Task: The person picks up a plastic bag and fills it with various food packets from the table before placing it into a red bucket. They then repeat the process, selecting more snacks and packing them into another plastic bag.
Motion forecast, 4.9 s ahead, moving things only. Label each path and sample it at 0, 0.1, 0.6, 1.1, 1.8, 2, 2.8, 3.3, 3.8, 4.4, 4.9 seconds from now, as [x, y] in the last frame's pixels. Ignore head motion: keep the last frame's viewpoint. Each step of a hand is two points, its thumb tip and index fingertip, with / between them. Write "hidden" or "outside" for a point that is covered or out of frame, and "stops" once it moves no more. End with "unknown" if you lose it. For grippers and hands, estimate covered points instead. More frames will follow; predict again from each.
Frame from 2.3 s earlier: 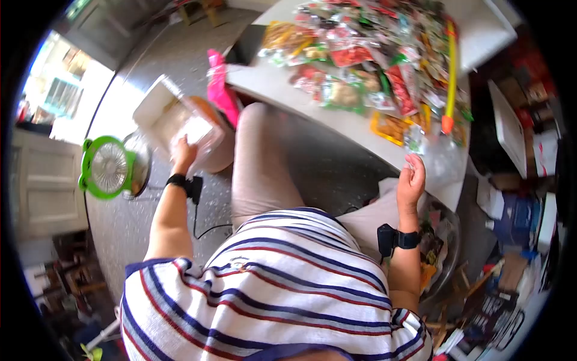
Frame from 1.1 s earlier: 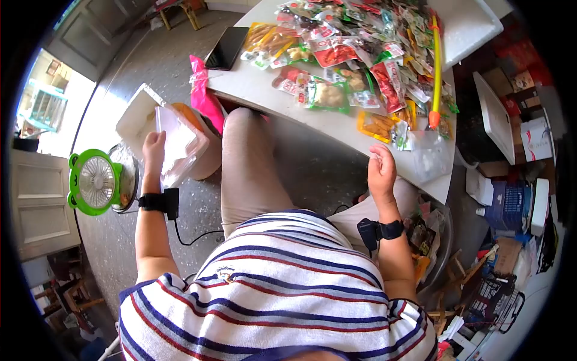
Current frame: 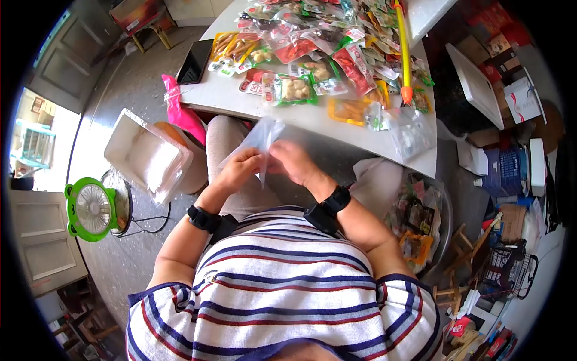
clear plastic zip bag: [258, 142] [254, 137] [259, 136] [221, 122] [235, 86] [245, 87] [267, 86] [273, 82] [275, 79] [274, 73] [255, 76]
green-edged snack packet: [289, 89] [289, 89] [289, 89] [289, 89] [301, 101] [327, 97] [321, 102] [297, 98] [291, 84] [284, 77] [274, 75]
left hand: [261, 158]/[263, 164] [258, 153]/[261, 159] [263, 157]/[263, 160] [209, 120]/[207, 116] [264, 102]/[261, 95] [275, 104]/[272, 98] [294, 107]/[291, 106] [293, 107]/[291, 104] [281, 102]/[279, 98] [267, 88]/[261, 80] [285, 113]/[275, 96]
right hand: [273, 147]/[267, 151] [275, 145]/[269, 150] [273, 146]/[268, 152] [267, 113]/[276, 99] [299, 116]/[297, 108] [338, 110]/[337, 101] [331, 115]/[331, 103] [299, 111]/[293, 106] [303, 99]/[299, 92] [297, 93]/[293, 87] [296, 92]/[292, 92]

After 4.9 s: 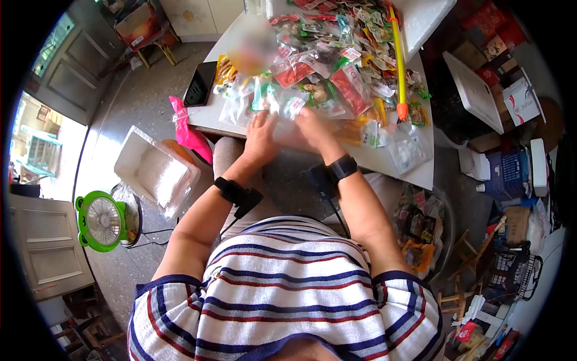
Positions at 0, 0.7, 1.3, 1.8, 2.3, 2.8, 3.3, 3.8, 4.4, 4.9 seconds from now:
green-edged snack packet: [275, 98] [263, 98] [269, 102] [268, 102] [267, 103] [268, 105] [269, 104] [264, 103] [248, 103] [251, 107]
green-edged snack packet: [320, 94] [320, 94] [320, 94] [315, 94] [321, 104] [334, 113] [311, 133] [290, 116] [273, 111] [268, 111]
left hand: [286, 136]/[276, 120] [284, 130]/[276, 126] [281, 135]/[278, 132] [282, 137]/[277, 137] [282, 137]/[276, 136] [278, 130]/[276, 131] [277, 130]/[276, 130] [281, 131]/[279, 129] [281, 139]/[279, 136] [276, 146]/[281, 130]
right hand: [296, 116]/[292, 115] [292, 108]/[291, 106] [336, 107]/[328, 112] [317, 107]/[313, 111] [330, 122]/[324, 125] [342, 124]/[341, 115] [326, 145]/[325, 133] [302, 124]/[299, 119] [279, 126]/[273, 126] [305, 117]/[308, 109]

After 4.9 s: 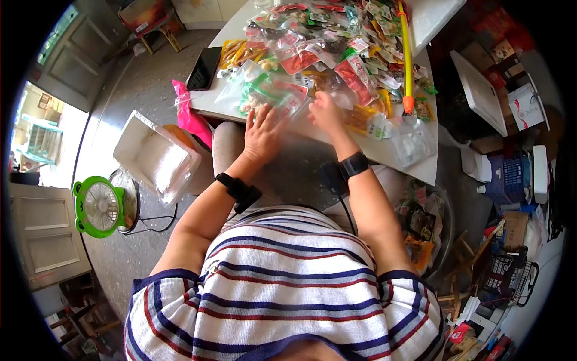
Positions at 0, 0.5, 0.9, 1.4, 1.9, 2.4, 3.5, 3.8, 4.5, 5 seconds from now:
clear plastic zip bag: [259, 94] [266, 100] [322, 166] [428, 204] [417, 230] [388, 231] hidden hidden hidden hidden
green-edged snack packet: [256, 90] [256, 109] [316, 170] [423, 199] hidden hidden hidden hidden hidden hidden
green-edged snack packet: [273, 96] [268, 107] [333, 175] [430, 213] hidden hidden hidden hidden hidden hidden
left hand: [280, 132]/[285, 115] [251, 84]/[257, 77] [305, 145]/[316, 141] [293, 166]/[297, 166] [282, 170]/[282, 168] [283, 171]/[283, 169] [170, 174]/[164, 171] [165, 159]/[159, 158] [157, 168]/[155, 168] [164, 162]/[162, 167]
right hand: [310, 104]/[313, 96] [308, 84]/[307, 76] [343, 155]/[348, 151] [438, 216]/[437, 214] [424, 230]/[424, 234] [397, 236]/[397, 235] [393, 186]/[399, 178] [392, 187]/[396, 180] [396, 185]/[399, 180] [351, 160]/[352, 152]

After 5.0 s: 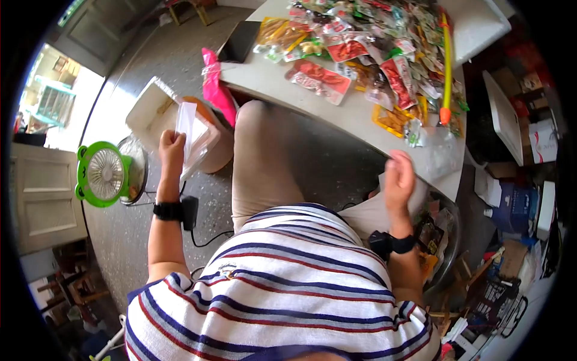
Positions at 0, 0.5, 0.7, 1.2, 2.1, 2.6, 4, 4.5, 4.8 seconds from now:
clear plastic zip bag: [187, 129] [274, 105] [280, 114] [258, 80] [286, 74] [301, 75] [329, 81] [323, 87] [319, 87]
red snack packet: [318, 80] [318, 80] [318, 80] [307, 79] [363, 110] [369, 116] [364, 122] [345, 109] [336, 92]
left hand: [182, 134]/[179, 139] [286, 129]/[278, 134] [270, 117]/[267, 121] [239, 86]/[235, 89] [305, 94]/[301, 91] [329, 101]/[326, 93] [333, 109]/[335, 98] [321, 107]/[320, 100] [322, 107]/[319, 102]
right hand: [390, 163]/[393, 155] [289, 124]/[287, 125] [298, 123]/[295, 126] [309, 115]/[323, 90] [377, 119]/[376, 116] [387, 123]/[382, 112] [376, 117]/[373, 109] [356, 111]/[353, 115] [346, 101]/[343, 101]

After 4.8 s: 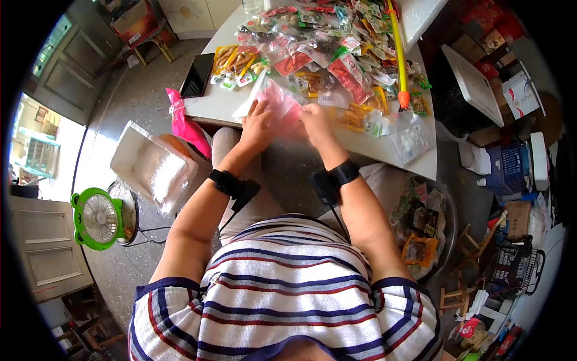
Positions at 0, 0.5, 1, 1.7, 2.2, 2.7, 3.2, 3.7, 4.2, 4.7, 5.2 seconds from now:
clear plastic zip bag: [270, 104] [270, 100] [270, 99] [278, 110] [278, 110] [256, 105] [253, 110] [243, 115] [246, 114] [245, 107] [246, 108]
red snack packet: [278, 106] [272, 99] [266, 98] [273, 98] [273, 98] [265, 103] [232, 118] [221, 122] [232, 120] [238, 113] [242, 113]
red snack packet: [292, 62] [292, 62] [292, 62] [294, 61] [322, 104] [317, 127] [280, 111] [263, 115] [258, 114] [255, 107] [257, 109]
left hand: [278, 121]/[274, 117] [287, 125]/[284, 122] [286, 119]/[282, 115] [288, 68]/[286, 64] [312, 132]/[313, 122] [283, 124]/[281, 125] [289, 132]/[284, 130] [287, 139]/[282, 136] [278, 140]/[277, 134] [281, 131]/[282, 127] [282, 132]/[281, 126]
right hand: [299, 110]/[297, 111] [302, 105]/[303, 101] [302, 106]/[299, 101] [319, 100]/[317, 95] [337, 107]/[332, 98] [333, 131]/[326, 119] [291, 116]/[289, 115] [287, 120]/[283, 120] [299, 117]/[297, 119] [348, 82]/[363, 71] [355, 88]/[366, 82]

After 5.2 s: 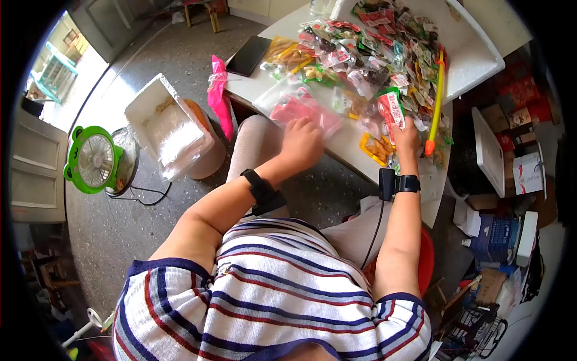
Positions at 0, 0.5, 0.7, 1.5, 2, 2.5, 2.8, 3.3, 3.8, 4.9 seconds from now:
clear plastic zip bag: [298, 106] [295, 108] [295, 108] [296, 110] [295, 109] [294, 110] [294, 111] [293, 111] [297, 110] [367, 159]
red snack packet: [294, 110] [295, 112] [295, 112] [294, 112] [293, 112] [291, 112] [290, 113] [288, 114] [291, 112] [356, 163]
red snack packet: [307, 111] [308, 115] [308, 115] [307, 113] [304, 111] [302, 111] [300, 112] [298, 110] [299, 108] [353, 161]
red snack packet: [391, 112] [363, 116] [359, 135] [364, 150] [348, 149] [348, 149] [334, 137] [307, 112] [306, 110] [355, 162]
left hand: [319, 141]/[320, 135] [350, 150]/[352, 137] [342, 153]/[345, 137] [319, 144]/[318, 136] [322, 138]/[316, 137] [321, 142]/[317, 141] [323, 146]/[322, 142] [320, 151]/[324, 146] [308, 148]/[315, 135] [339, 128]/[345, 126]
right hand: [394, 124]/[404, 122] [360, 134]/[359, 129] [372, 138]/[360, 134] [384, 166]/[385, 162] [372, 162]/[372, 157] [373, 160]/[372, 156] [353, 144]/[352, 138] [330, 134]/[328, 134] [345, 128]/[346, 118] [395, 175]/[392, 156]

